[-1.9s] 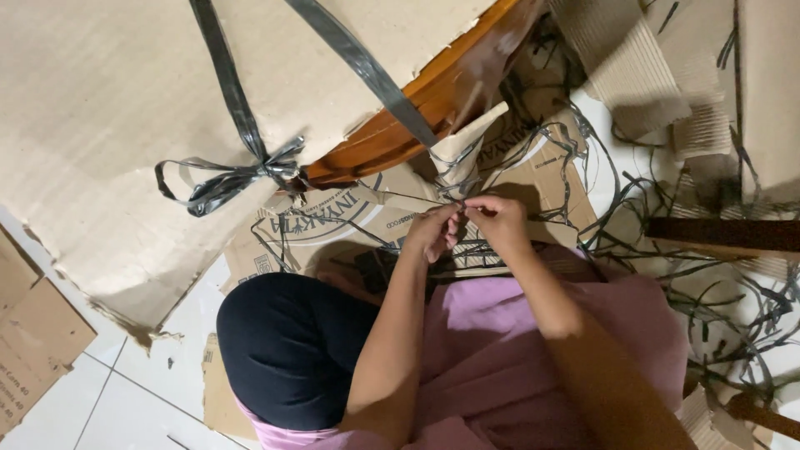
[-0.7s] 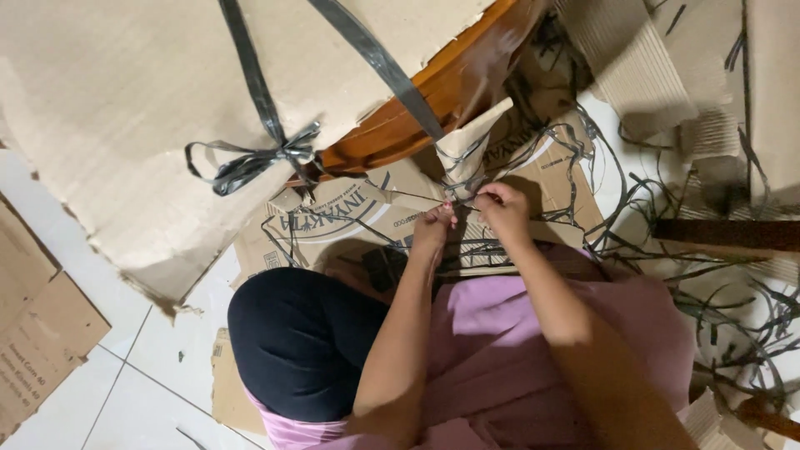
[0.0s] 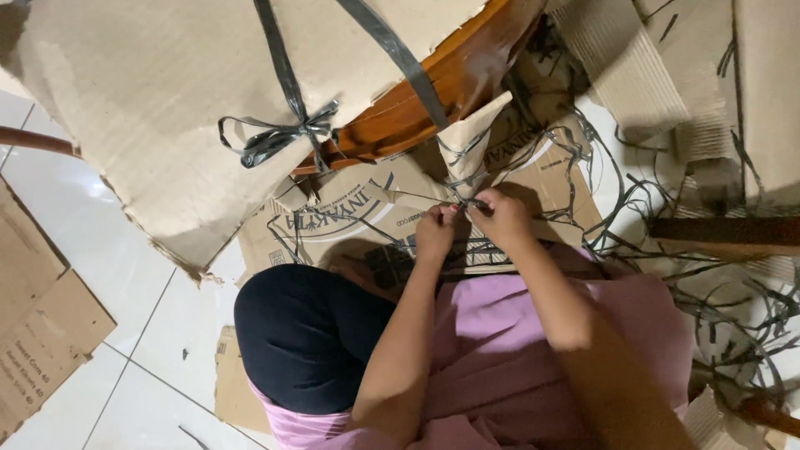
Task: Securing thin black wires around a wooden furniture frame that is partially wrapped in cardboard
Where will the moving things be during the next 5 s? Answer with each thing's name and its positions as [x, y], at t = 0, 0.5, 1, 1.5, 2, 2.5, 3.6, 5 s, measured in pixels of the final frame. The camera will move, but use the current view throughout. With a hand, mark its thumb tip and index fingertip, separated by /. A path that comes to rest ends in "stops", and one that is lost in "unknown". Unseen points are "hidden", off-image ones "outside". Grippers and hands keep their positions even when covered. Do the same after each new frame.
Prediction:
bundle of black plastic ties: [480, 252] [480, 252] [506, 244] [465, 210] [465, 214] [460, 209] [405, 218] [559, 185]
left hand: [456, 206]/[451, 214] [438, 211]/[435, 213] [380, 255]/[385, 247] [431, 263]/[419, 247] [435, 235]/[430, 228] [399, 241]/[395, 231] [402, 249]/[406, 248] [463, 282]/[447, 258]
right hand: [471, 210]/[477, 198] [500, 212]/[507, 209] [453, 266]/[443, 240] [472, 227]/[474, 211] [468, 227]/[468, 242] [472, 222]/[475, 238] [402, 229]/[415, 229] [581, 208]/[575, 204]

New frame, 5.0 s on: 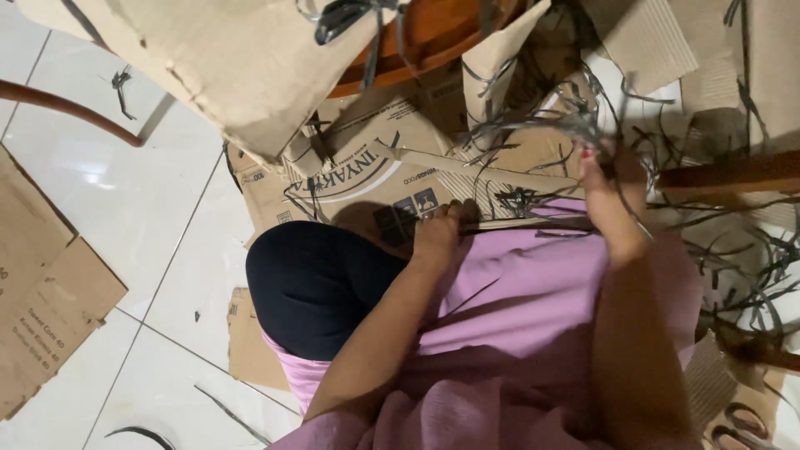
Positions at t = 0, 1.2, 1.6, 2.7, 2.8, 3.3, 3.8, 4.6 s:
wooden chair wrapped in cardboard: [306, 44] [306, 44] [306, 44] outside outside outside [279, 31] outside
bundle of black plastic ties: [569, 131] [526, 170] [610, 127] [475, 168] [482, 173] [516, 173] [505, 181] [505, 181]
left hand: [471, 239]/[455, 216] [539, 224]/[552, 184] [511, 184]/[493, 148] [474, 185]/[452, 149] [470, 190]/[448, 161] [470, 193]/[428, 175] [425, 192]/[412, 184] [424, 193]/[411, 187]
right hand: [590, 152]/[585, 149] [513, 177]/[527, 176] [605, 114]/[618, 122] [442, 193]/[458, 189] [457, 187]/[471, 183] [506, 195]/[529, 152] [479, 40]/[499, 35] [571, 22]/[553, 14]

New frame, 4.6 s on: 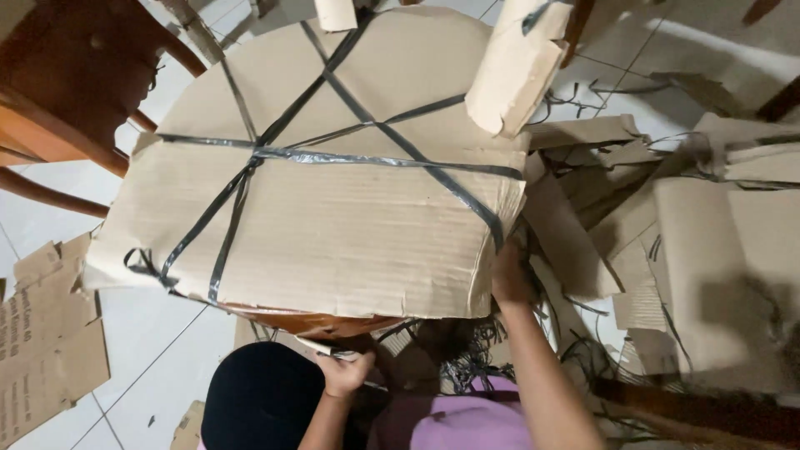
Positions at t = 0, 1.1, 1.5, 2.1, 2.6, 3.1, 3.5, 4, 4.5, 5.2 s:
wooden chair wrapped in cardboard: [319, 181] [413, 140] [403, 139] [336, 121] stops
corrugated cardboard strip: [565, 231] [565, 231] [565, 231] [565, 231] [565, 231] [581, 204] [565, 244] [520, 329] [509, 357] [386, 403]
left hand: [373, 346]/[361, 339] [318, 256]/[298, 244] [317, 256]/[303, 239] [437, 369]/[421, 319] [531, 287]/[516, 271] [557, 252]/[528, 245] [542, 291]/[538, 286] [519, 355]/[512, 351] [496, 355]/[497, 339] [397, 366]/[405, 350]
right hand: [501, 241]/[494, 230] [459, 281]/[472, 266] [434, 276]/[451, 260] [507, 327]/[511, 320] [594, 260]/[618, 261] [585, 274]/[609, 279] [572, 316]/[578, 314] [524, 362]/[559, 358] [510, 382]/[531, 379] [459, 370]/[506, 328]

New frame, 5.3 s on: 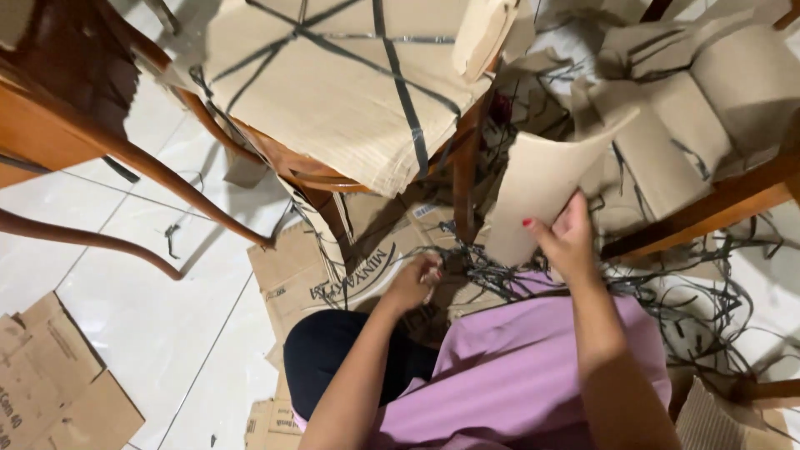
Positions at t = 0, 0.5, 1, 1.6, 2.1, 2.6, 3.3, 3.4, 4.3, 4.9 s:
wooden chair wrapped in cardboard: [344, 77] [344, 77] [342, 103] [348, 97] stops
bundle of black plastic ties: [481, 269] [481, 269] [481, 269] [481, 269] [481, 269] [484, 283] [500, 257] [502, 254] [516, 237] [490, 211]
corrugated cardboard strip: [540, 190] [539, 177] [521, 178] [518, 181] [455, 201] [461, 208] stops
black plastic tie: hidden hidden hidden hidden hidden hidden hidden hidden [510, 247] [503, 221]
left hand: [440, 278]/[440, 264] [466, 227]/[446, 202] [472, 221]/[467, 212] [460, 231]/[453, 225] [446, 231]/[423, 208] [449, 237]/[426, 224] [453, 234]/[427, 216] [453, 234]/[428, 217] [496, 257]/[492, 268] [453, 214]/[437, 209]
right hand: [525, 224]/[554, 185] [535, 206]/[557, 175] [493, 222]/[533, 181] [474, 233]/[497, 191] [449, 234]/[477, 209] [478, 275]/[479, 264] [528, 242]/[524, 240] [535, 232]/[532, 228] [528, 263]/[517, 237] [520, 220]/[514, 224]

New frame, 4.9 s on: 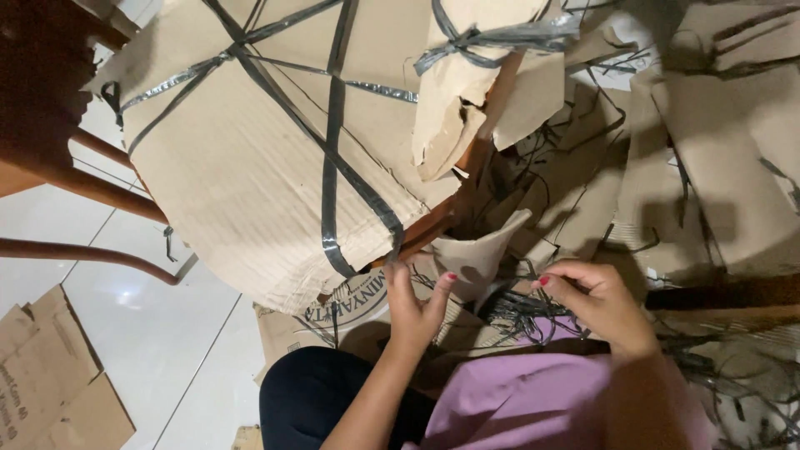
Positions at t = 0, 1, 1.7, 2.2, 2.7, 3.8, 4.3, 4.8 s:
corrugated cardboard strip: [475, 256] [462, 233] [460, 235] [461, 236] [454, 250] [447, 233] stops
black plastic tie: [519, 279] [468, 258] [494, 239] [473, 242] [469, 230] [446, 255] [469, 249] [467, 262]
left hand: [453, 272]/[433, 263] [477, 254]/[447, 254] [466, 250]/[441, 250] [469, 253]/[444, 252] [445, 230]/[438, 222] [432, 255]/[439, 254] [471, 254]/[471, 256] [461, 252]/[473, 253]
right hand: [541, 280]/[533, 284] [500, 267]/[497, 282] [540, 235]/[538, 225] [484, 223]/[477, 210] [485, 219]/[471, 231] [483, 236]/[473, 228] [472, 253]/[472, 250] [456, 270]/[453, 271]

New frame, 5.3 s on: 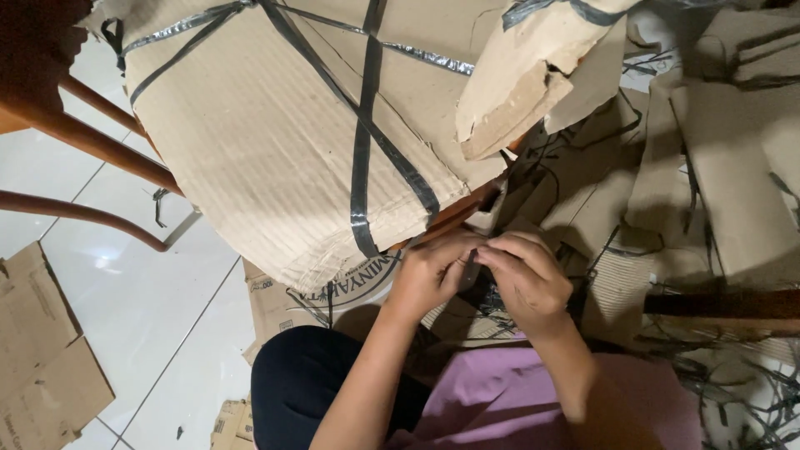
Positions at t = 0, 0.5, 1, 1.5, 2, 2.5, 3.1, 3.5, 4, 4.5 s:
black plastic tie: [478, 251] [473, 239] [468, 243] [469, 248] [468, 243] [478, 237] [491, 234] [487, 242] [483, 238] [480, 240]
left hand: [475, 247]/[490, 245] [476, 240]/[459, 244] [467, 253]/[465, 249] [472, 251]/[465, 252] [463, 246]/[453, 249] [455, 233]/[451, 243] [475, 241]/[467, 243] [485, 248]/[495, 243] [473, 239]/[481, 235] [473, 243]/[475, 239]
right hand: [478, 249]/[477, 249] [485, 241]/[473, 243] [485, 243]/[479, 246] [482, 244]/[488, 240] [484, 249]/[485, 258] [518, 217]/[520, 227] [522, 225]/[522, 233] [476, 251]/[486, 251] [488, 239]/[486, 240] [484, 246]/[484, 245]

